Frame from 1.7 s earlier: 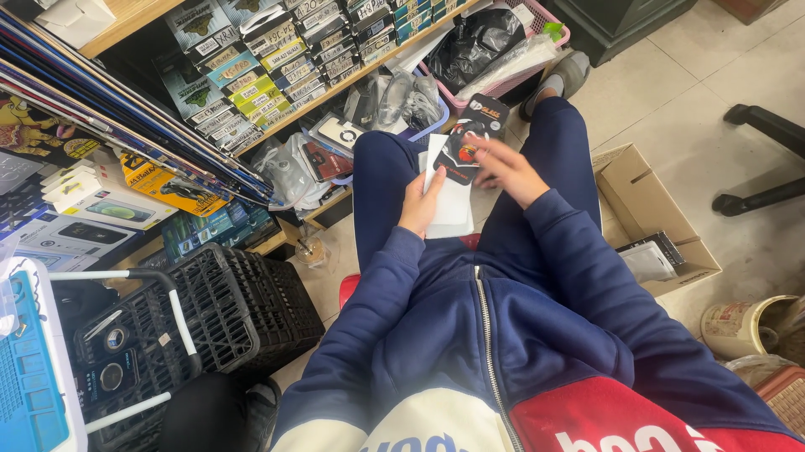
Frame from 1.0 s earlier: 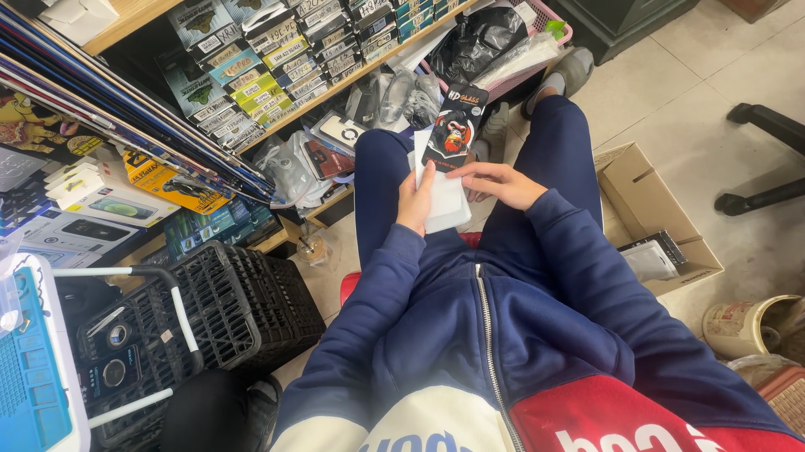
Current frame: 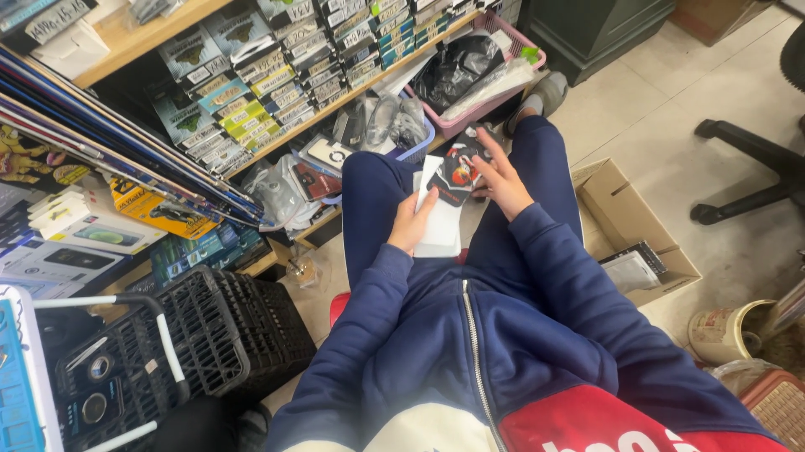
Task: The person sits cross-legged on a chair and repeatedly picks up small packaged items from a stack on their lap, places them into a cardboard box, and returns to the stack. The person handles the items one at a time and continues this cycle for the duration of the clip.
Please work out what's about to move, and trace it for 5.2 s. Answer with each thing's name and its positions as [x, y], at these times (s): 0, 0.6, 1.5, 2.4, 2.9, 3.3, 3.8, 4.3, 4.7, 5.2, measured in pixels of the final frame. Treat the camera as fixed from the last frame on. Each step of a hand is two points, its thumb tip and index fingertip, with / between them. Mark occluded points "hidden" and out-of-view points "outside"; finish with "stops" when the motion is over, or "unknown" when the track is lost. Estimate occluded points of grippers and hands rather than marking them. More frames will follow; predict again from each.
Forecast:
black HD glass screen protector: [463, 166] [471, 165] [464, 175] [461, 169] [465, 165] [443, 152] [464, 165] [464, 163] [473, 173] [469, 165]
right hand: [477, 159]/[482, 133] [454, 187]/[441, 171] [478, 156]/[476, 132] [470, 169]/[472, 140] [487, 152]/[497, 125] [452, 194]/[438, 184] [484, 153]/[492, 126] [450, 193]/[437, 179] [479, 157]/[485, 126] [450, 196]/[438, 181]

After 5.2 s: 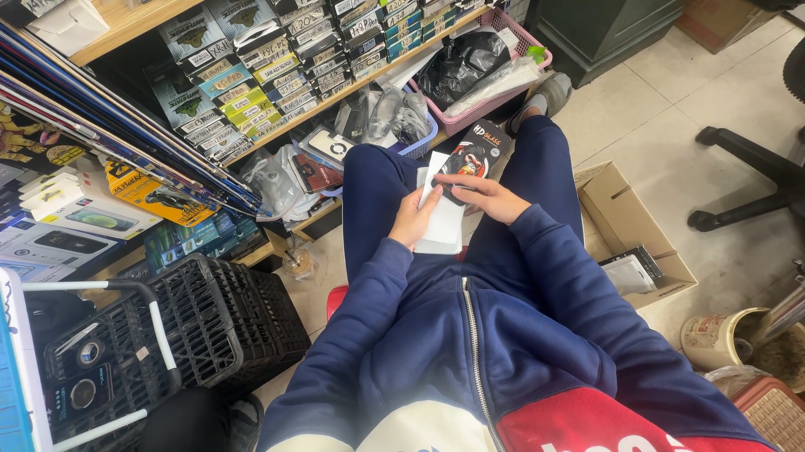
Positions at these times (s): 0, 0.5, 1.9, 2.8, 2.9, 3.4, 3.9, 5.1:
black HD glass screen protector: [472, 161] [462, 159] [459, 155] [475, 168] [475, 168] [473, 160] [471, 161] [451, 147]
left hand: [446, 184]/[447, 202] [439, 180]/[441, 197] [434, 178]/[438, 192] [453, 187]/[452, 204] [454, 186]/[452, 203] [447, 184]/[449, 200] [445, 184]/[447, 199] [430, 176]/[437, 189]
right hand: [452, 191]/[440, 176] [462, 172]/[460, 143] [472, 159]/[468, 140] [486, 149]/[496, 121] [482, 153]/[497, 120] [455, 184]/[443, 168] [459, 173]/[456, 147] [458, 179]/[445, 185]

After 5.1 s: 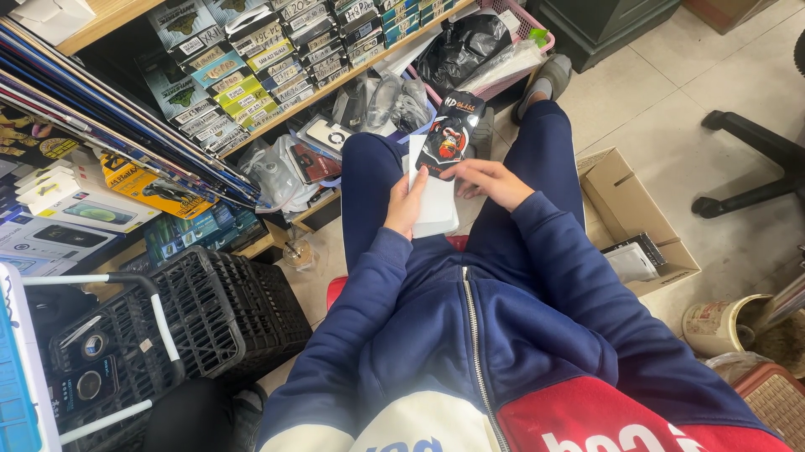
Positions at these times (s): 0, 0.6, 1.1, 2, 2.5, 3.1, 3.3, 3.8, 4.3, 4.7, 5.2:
black HD glass screen protector: [450, 134] [471, 147] [474, 151] [466, 169] [500, 126] [477, 140] [477, 141] [466, 147] hidden hidden hidden
white protective sleeve: [434, 196] [442, 204] [445, 205] [442, 218] [448, 208] [448, 209] [447, 210] [448, 210] [447, 203] [637, 135] [616, 266]
stack of white sleeves: [434, 217] [437, 226] [439, 227] [437, 218] [435, 201] [435, 202] [434, 203] [434, 203] [430, 193] [442, 198] [449, 200]
left hand: [430, 164]/[437, 178] [444, 174]/[447, 188] [450, 174]/[451, 191] [455, 175]/[459, 184] [457, 180]/[457, 187] [456, 180]/[457, 187] [455, 180]/[457, 188] [456, 179]/[458, 187] [440, 171]/[447, 178] [429, 169]/[455, 175] [441, 170]/[462, 176]
right hand: [458, 167]/[444, 173] [448, 178]/[436, 167] [492, 138]/[512, 116] [464, 163]/[461, 163] [504, 128]/[502, 130] [490, 142]/[498, 117] [490, 143]/[501, 117] [478, 156]/[482, 127] [461, 173]/[460, 160] [677, 138]/[680, 133] [628, 274]/[630, 267]

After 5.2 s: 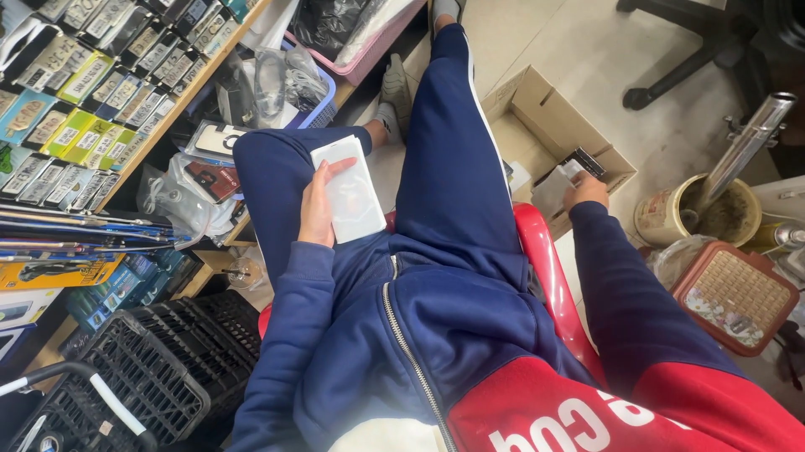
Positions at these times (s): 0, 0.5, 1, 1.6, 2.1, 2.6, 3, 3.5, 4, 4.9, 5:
stack of white sleeves: [348, 190] [349, 190] [344, 190] [346, 186] [363, 177] [358, 187] [357, 190] [355, 183] [352, 194] [345, 200] [346, 203]
black HD glass screen protector: hidden hidden hidden hidden hidden hidden [372, 114] [386, 88] [372, 116] [352, 129] [354, 132]
left hand: [325, 160]/[355, 158] [328, 158]/[358, 158] [332, 173]/[342, 153] [340, 169]/[327, 143] [344, 159]/[347, 153] [353, 174]/[361, 177] [355, 173]/[364, 181] [350, 167]/[359, 177] [347, 163]/[359, 173] stops
right hand: [571, 192]/[572, 184] [573, 197]/[571, 189] [527, 117]/[528, 104] [361, 135]/[355, 117] [374, 112]/[373, 122] [361, 133]/[363, 134] [376, 99]/[378, 106] [406, 77]/[408, 91] [390, 91]/[389, 94] [352, 117]/[344, 84] [361, 108]/[361, 67]

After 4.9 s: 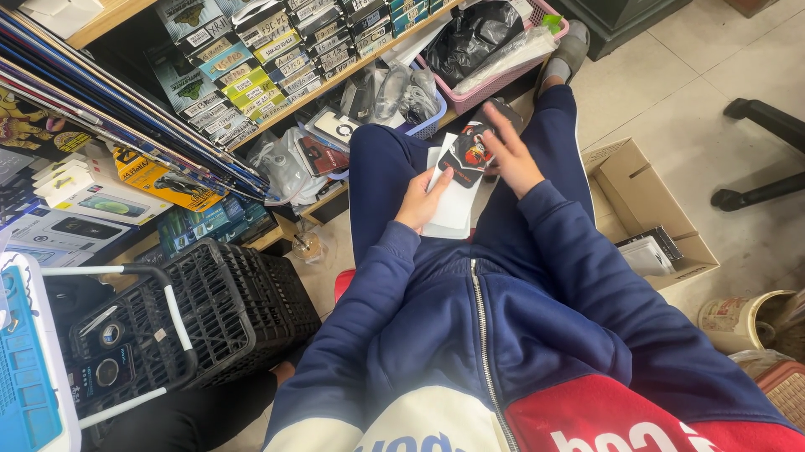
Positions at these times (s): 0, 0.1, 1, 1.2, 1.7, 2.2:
black HD glass screen protector: [479, 143] [480, 146] [468, 136] [471, 139] [455, 130] [469, 139]
left hand: [461, 165]/[462, 181] [463, 166]/[464, 184] [447, 159]/[451, 174] [450, 160]/[454, 178] [435, 159]/[443, 170] [451, 161]/[455, 176]
right hand: [484, 133]/[485, 105] [493, 128]/[504, 96] [457, 171]/[443, 158] [467, 152]/[460, 133] [457, 177]/[443, 165] [496, 129]/[502, 103]

